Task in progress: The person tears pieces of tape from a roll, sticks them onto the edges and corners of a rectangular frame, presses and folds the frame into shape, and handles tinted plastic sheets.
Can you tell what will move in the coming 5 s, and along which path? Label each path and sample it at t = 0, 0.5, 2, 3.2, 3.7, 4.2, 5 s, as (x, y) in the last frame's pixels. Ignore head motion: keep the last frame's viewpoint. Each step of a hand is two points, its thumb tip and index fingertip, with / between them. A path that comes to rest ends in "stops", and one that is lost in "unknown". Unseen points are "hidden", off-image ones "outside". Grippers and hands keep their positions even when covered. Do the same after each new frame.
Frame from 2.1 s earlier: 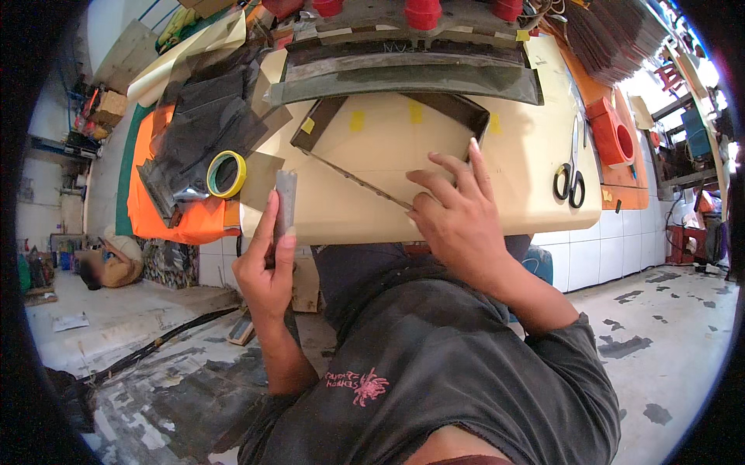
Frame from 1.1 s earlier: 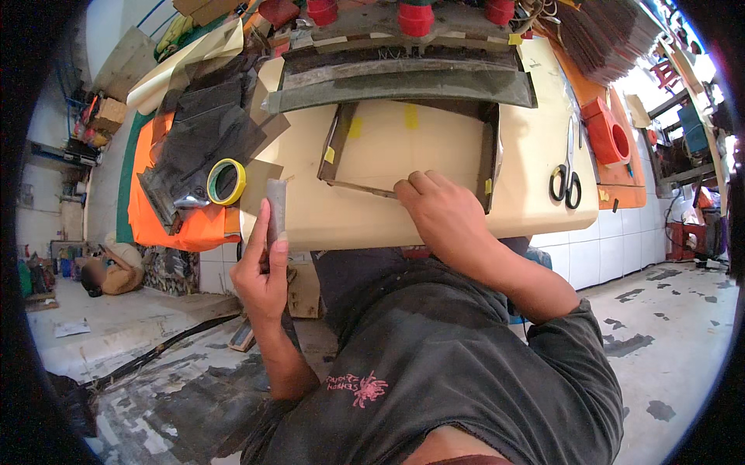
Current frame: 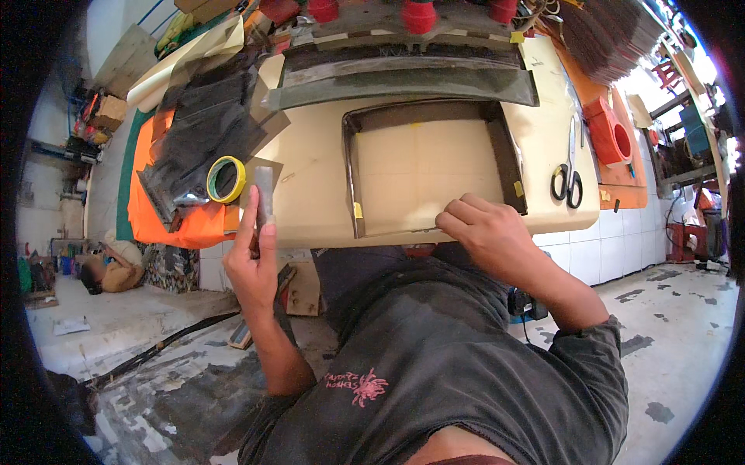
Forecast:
rectangular tinted plastic frame: (433, 167) (467, 160) (427, 171) stops
steel ruler: (264, 209) (302, 198) (373, 268) (135, 198) (90, 216) (112, 192) (117, 212)
left hand: (270, 220)/(250, 188) (322, 213)/(294, 170) (368, 296)/(362, 243) (193, 309)/(185, 291) (110, 242)/(103, 239) (116, 213)/(108, 205) (113, 139)/(111, 134)
right hand: (455, 237)/(451, 227) (478, 239)/(485, 220) (394, 301)/(395, 272) (532, 274)/(505, 283) (500, 313)/(480, 317) (477, 295)/(463, 301) (608, 219)/(579, 233)

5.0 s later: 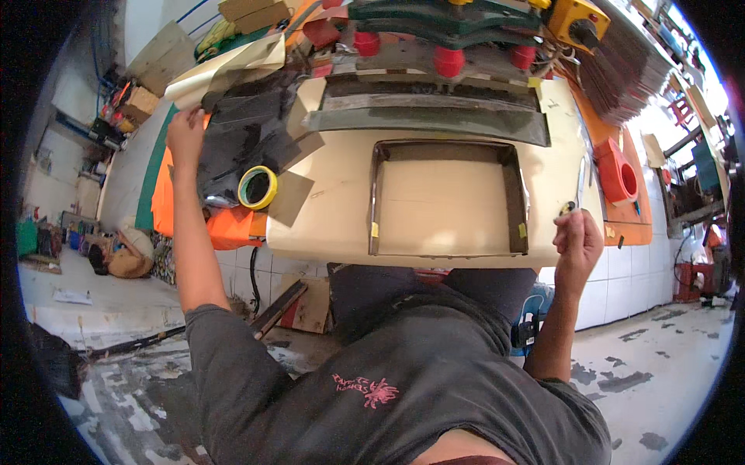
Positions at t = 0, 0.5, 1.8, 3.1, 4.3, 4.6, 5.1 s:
steel ruler: (188, 171) (203, 182) stops
tinted plastic sheet: (250, 88) (250, 88) (271, 77) (240, 64) (214, 339) (223, 331) (267, 336)
left hand: (198, 111)/(194, 106) (301, 90)/(294, 79) (346, 74)/(341, 65) outside (124, 330)/(109, 301) (157, 335)/(135, 310) (181, 345)/(149, 329)
right hand: (577, 211)/(558, 224) (572, 210)/(556, 222) (583, 207)/(572, 218) (589, 205)/(578, 217) (469, 385)/(468, 361) (489, 378)/(489, 344) (498, 307)/(497, 292)

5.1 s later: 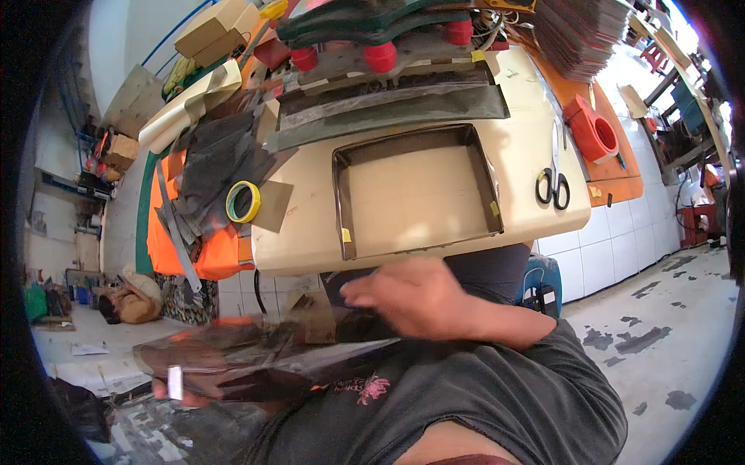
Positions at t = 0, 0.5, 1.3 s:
tinted plastic sheet: (256, 355) (219, 372) (186, 368)
left hand: (158, 360)/(137, 352) (148, 374)/(126, 381) (132, 402)/(112, 395)
right hand: (361, 315)/(350, 301) (403, 275)/(393, 243) (399, 266)/(394, 250)

